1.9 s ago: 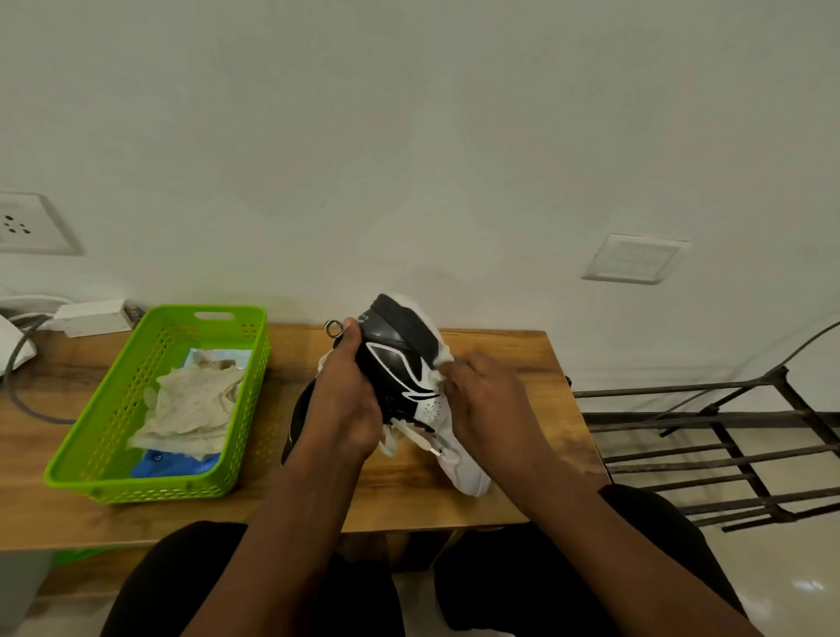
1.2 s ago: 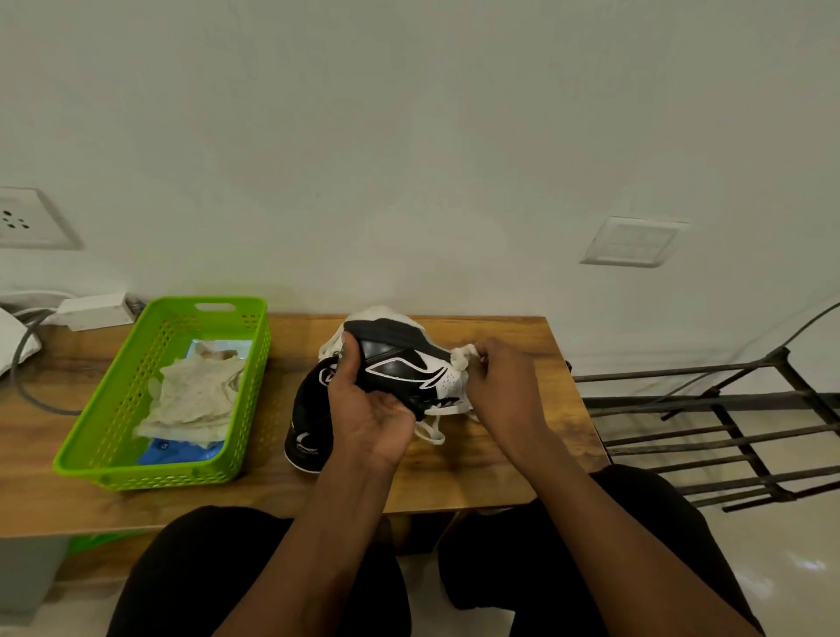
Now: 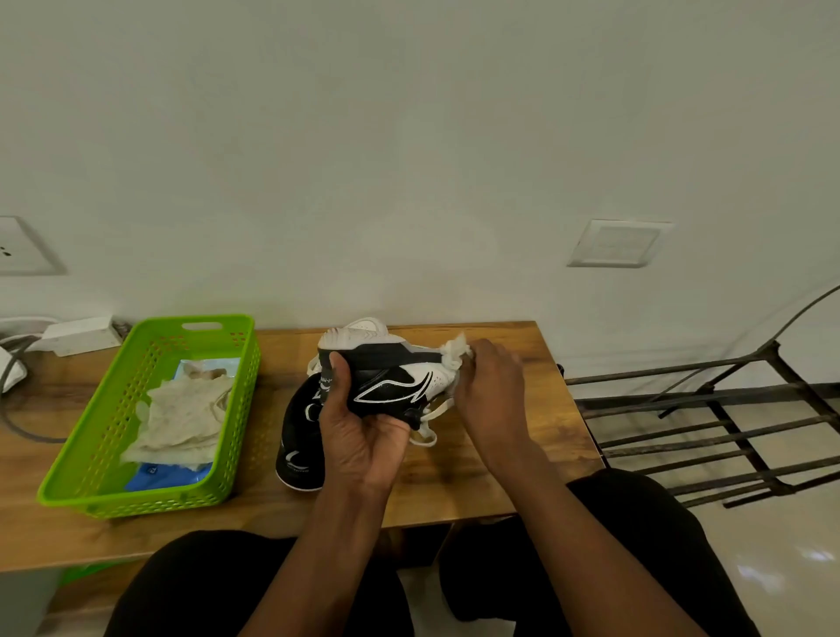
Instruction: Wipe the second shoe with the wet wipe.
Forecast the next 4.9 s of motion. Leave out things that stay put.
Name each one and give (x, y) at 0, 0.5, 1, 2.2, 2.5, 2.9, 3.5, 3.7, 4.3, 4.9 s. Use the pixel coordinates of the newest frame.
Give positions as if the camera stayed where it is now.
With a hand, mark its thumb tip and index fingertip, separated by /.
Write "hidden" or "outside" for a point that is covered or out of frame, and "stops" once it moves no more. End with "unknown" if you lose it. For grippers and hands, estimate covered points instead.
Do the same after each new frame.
black and white sneaker: (394, 377) (391, 356) (400, 334) (400, 337) (386, 324) (386, 338) (340, 348) (350, 347) (367, 341) (355, 341)
crumpled white wet wipe: (454, 351) (455, 334) (387, 356) (450, 301) (402, 313) (386, 309) (375, 302) (388, 318) (378, 319) (448, 279)
left hand: (344, 354)/(376, 336) (302, 335)/(348, 312) (284, 350)/(331, 320) (401, 325)/(412, 334) (385, 324)/(392, 316) (372, 328)/(374, 329) (359, 335)/(357, 333) (372, 345)/(379, 348) (358, 331)/(372, 337) (362, 330)/(352, 325)
right hand: (465, 359)/(461, 358) (472, 348)/(467, 338) (399, 378)/(391, 367) (467, 311)/(476, 299) (412, 335)/(406, 321) (400, 324)/(396, 315) (389, 318)/(388, 313) (393, 329)/(387, 300) (398, 329)/(388, 307) (459, 295)/(459, 274)

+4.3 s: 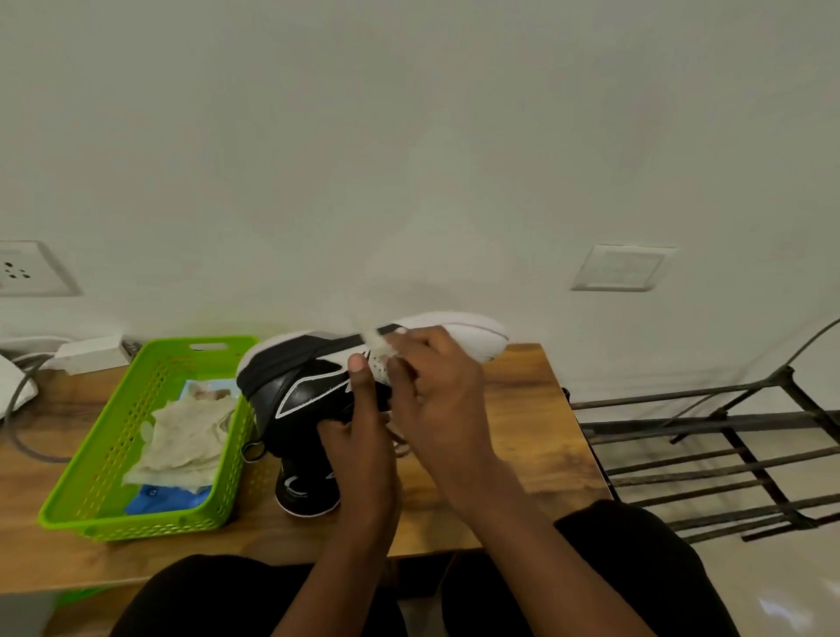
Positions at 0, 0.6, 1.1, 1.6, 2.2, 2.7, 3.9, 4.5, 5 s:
black and white sneaker: (365, 368) (353, 368) (356, 357) (369, 370) (465, 370) (478, 409) (430, 465) (426, 472) (451, 424)
crumpled white wet wipe: (377, 345) (447, 306) (453, 296) (484, 286) (599, 277) (543, 287) (447, 324) (425, 341) (468, 304)
left hand: (356, 358)/(370, 363) (360, 357)/(351, 351) (332, 345)/(344, 360) (343, 354)/(364, 370) (420, 374)/(456, 378) (436, 453)/(416, 490) (457, 407)/(426, 413) (450, 410)/(415, 405) (465, 408)/(430, 359)
right hand: (396, 355)/(386, 333) (458, 322)/(458, 300) (474, 311)/(478, 289) (493, 304)/(496, 285) (610, 286)/(587, 281) (555, 291)/(542, 300) (470, 340)/(467, 323) (441, 351)/(438, 341) (474, 320)/(469, 313)

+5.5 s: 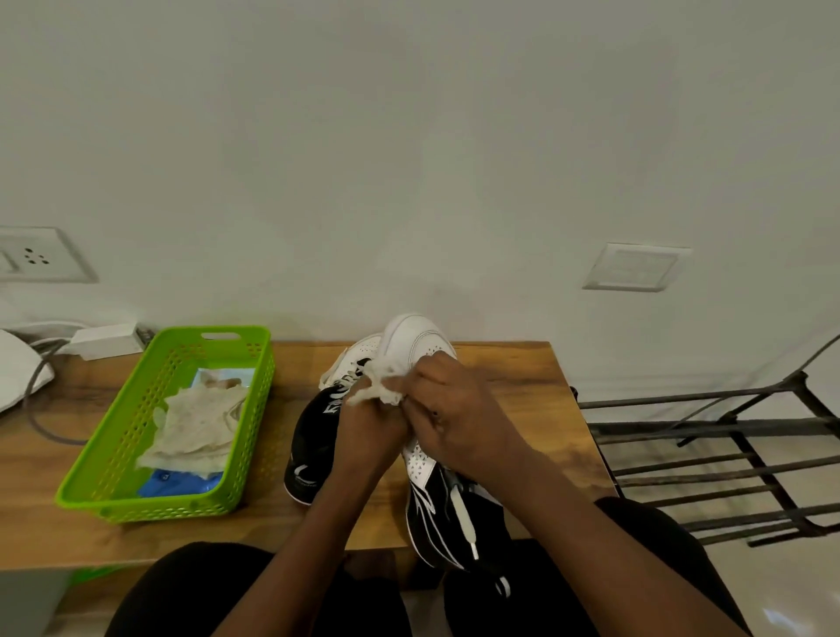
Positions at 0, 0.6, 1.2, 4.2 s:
black and white sneaker: (436, 453) (434, 441) (431, 457) (402, 447)
crumpled white wet wipe: (377, 384) (384, 376) (421, 330) (425, 333)
left hand: (400, 395)/(408, 405) (414, 387)/(412, 391) (406, 358)/(423, 349) (327, 340)/(337, 337)
right hand: (410, 391)/(390, 373) (416, 386)/(403, 368) (446, 339)/(435, 318) (438, 343)/(433, 337)

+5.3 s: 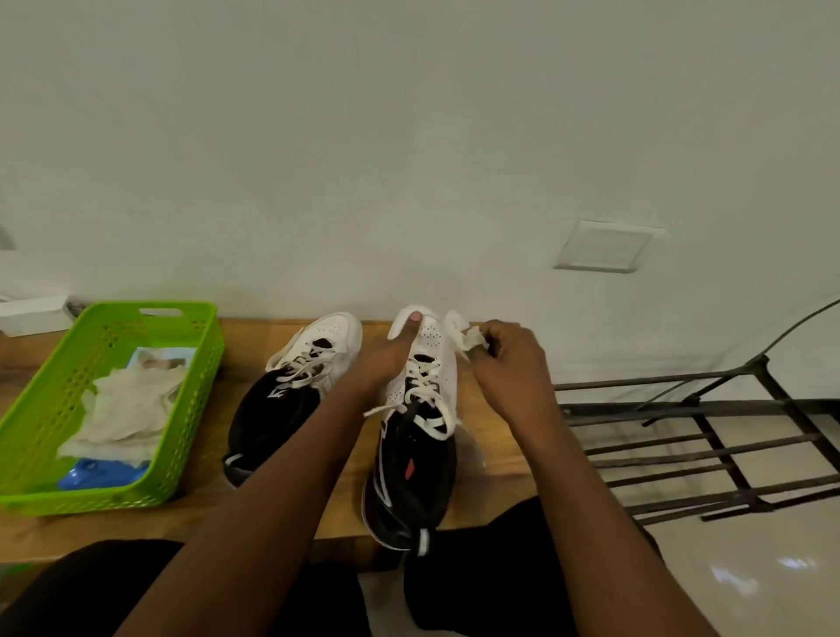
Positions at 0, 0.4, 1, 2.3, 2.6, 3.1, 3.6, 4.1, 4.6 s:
black and white sneaker: (417, 423) (400, 421) (407, 414) (394, 435) (385, 431) (385, 435) stops
crumpled white wet wipe: (463, 335) (449, 352) (414, 336) (421, 360) (417, 363) (373, 416) (381, 411) (372, 404) (374, 399)
left hand: (421, 305)/(409, 347) (363, 324)/(365, 323) (413, 412)/(412, 409) (378, 418)/(381, 430) (357, 423)/(369, 421) (371, 433)/(380, 411) (373, 432)/(386, 422) (375, 437)/(393, 428) (375, 428)/(393, 410)
right hand: (472, 344)/(464, 351) (458, 358)/(458, 366) (434, 343)/(425, 342) (430, 370)/(426, 366) (419, 371)/(420, 367) (388, 417)/(378, 416) (397, 421)/(398, 404) (391, 409)/(394, 402) (392, 411)/(398, 398)

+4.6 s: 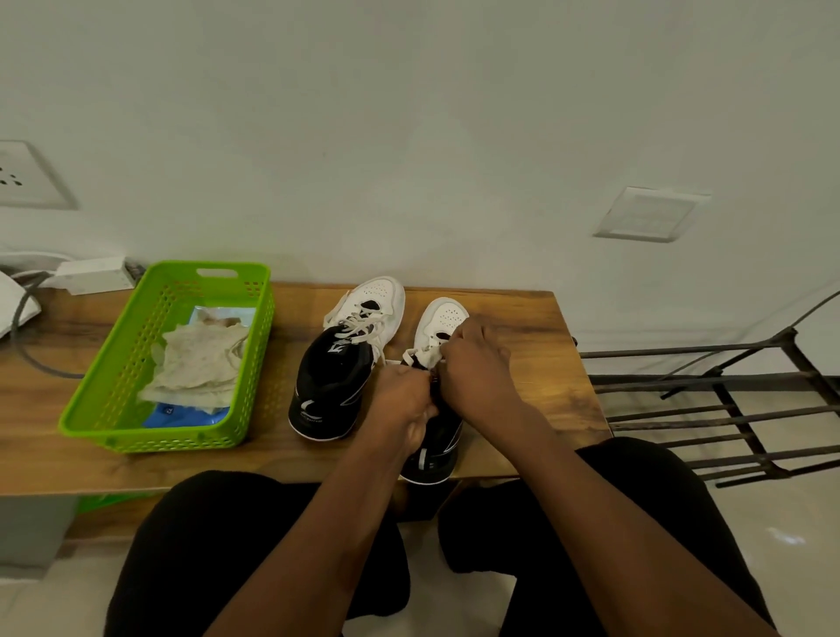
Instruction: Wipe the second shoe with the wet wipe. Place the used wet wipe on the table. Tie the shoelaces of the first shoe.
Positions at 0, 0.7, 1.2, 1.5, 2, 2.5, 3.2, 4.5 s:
crumpled white wet wipe: (427, 356) (427, 357) (381, 322) (55, 292) (100, 310) stops
left hand: (430, 382)/(448, 365) (428, 388)/(441, 367) (373, 312)/(384, 340) (56, 295)/(52, 293) (47, 279)/(35, 267) (436, 388)/(419, 388) (447, 384)/(446, 353) (336, 296)/(356, 303)
right hand: (446, 367)/(449, 356) (450, 381)/(449, 358) (382, 325)/(383, 312) (170, 314)/(158, 298) (197, 334)/(187, 323) (471, 366)/(484, 349) (482, 353)/(486, 364) (457, 398)/(449, 333)

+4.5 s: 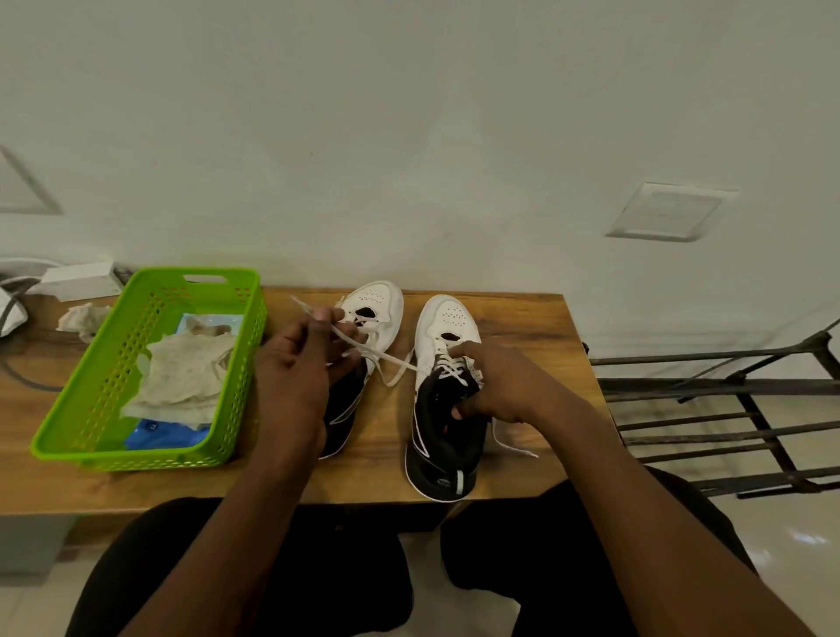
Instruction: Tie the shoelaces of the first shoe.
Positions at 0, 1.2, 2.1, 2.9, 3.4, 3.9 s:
black and white sneaker: (444, 394) (448, 404) (457, 403) (463, 402) (465, 406) (456, 395)
left hand: (321, 310)/(344, 316) (442, 392)/(436, 395) (407, 351)/(426, 354) (448, 308)/(446, 312) (460, 313)/(450, 329) (334, 345)/(324, 365)
right hand: (456, 416)/(449, 345) (478, 379)/(469, 385) (502, 313)/(507, 336) (452, 295)/(440, 306) (458, 346)/(468, 346) (559, 362)/(562, 389)

